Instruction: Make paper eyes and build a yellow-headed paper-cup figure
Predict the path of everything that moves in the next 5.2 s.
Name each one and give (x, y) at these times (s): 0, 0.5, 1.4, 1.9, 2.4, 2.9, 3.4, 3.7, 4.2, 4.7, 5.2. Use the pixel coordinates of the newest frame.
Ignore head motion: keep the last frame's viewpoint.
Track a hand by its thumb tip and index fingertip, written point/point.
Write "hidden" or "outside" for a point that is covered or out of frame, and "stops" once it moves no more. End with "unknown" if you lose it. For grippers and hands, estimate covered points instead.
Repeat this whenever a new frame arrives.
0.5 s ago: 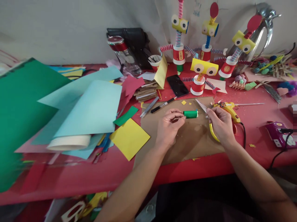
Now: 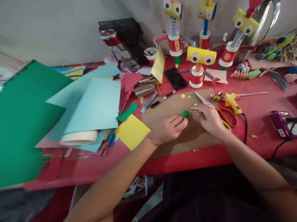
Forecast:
small green paper tube: (185, 115) (185, 118) (184, 122) (183, 113) (190, 111) (186, 111) stops
left hand: (183, 125)/(189, 128) (177, 127)/(184, 127) (185, 124)/(185, 120) (184, 120)/(183, 110) (192, 115)/(191, 107) (190, 118)/(188, 109) (187, 114)/(184, 110) (189, 115)/(185, 112) (190, 115)/(186, 113) stops
right hand: (199, 114)/(186, 111) (194, 117)/(181, 116) (197, 118)/(182, 118) (196, 105)/(200, 109) (188, 115)/(190, 107) (190, 114)/(188, 109) (189, 114)/(192, 108) (188, 115)/(189, 114) (189, 115)/(190, 115) (189, 114)/(190, 115) (189, 113)/(190, 113)

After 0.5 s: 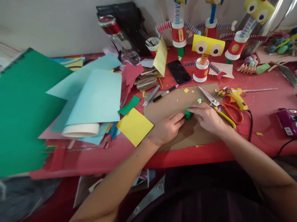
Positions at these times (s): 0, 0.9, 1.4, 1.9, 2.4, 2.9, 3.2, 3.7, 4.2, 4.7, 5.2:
small green paper tube: (188, 113) (187, 118) (187, 108) (195, 106) (191, 106) (190, 106) (190, 107) (191, 108) (191, 109) (191, 108) (194, 104)
left hand: (180, 122)/(187, 123) (188, 120)/(188, 115) (188, 115)/(187, 105) (197, 110)/(195, 102) (195, 114)/(192, 104) (192, 109)/(188, 104) (193, 110)/(189, 106) (195, 110)/(190, 108) (195, 111)/(191, 108) (196, 110)/(191, 107) (192, 109)/(186, 101)
right hand: (197, 113)/(184, 111) (200, 114)/(186, 114) (201, 100)/(204, 104) (193, 110)/(194, 102) (194, 110)/(192, 104) (194, 109)/(197, 103) (193, 110)/(193, 109) (193, 110)/(194, 110) (193, 109)/(194, 111) (194, 108)/(194, 108) (198, 104)/(199, 109)

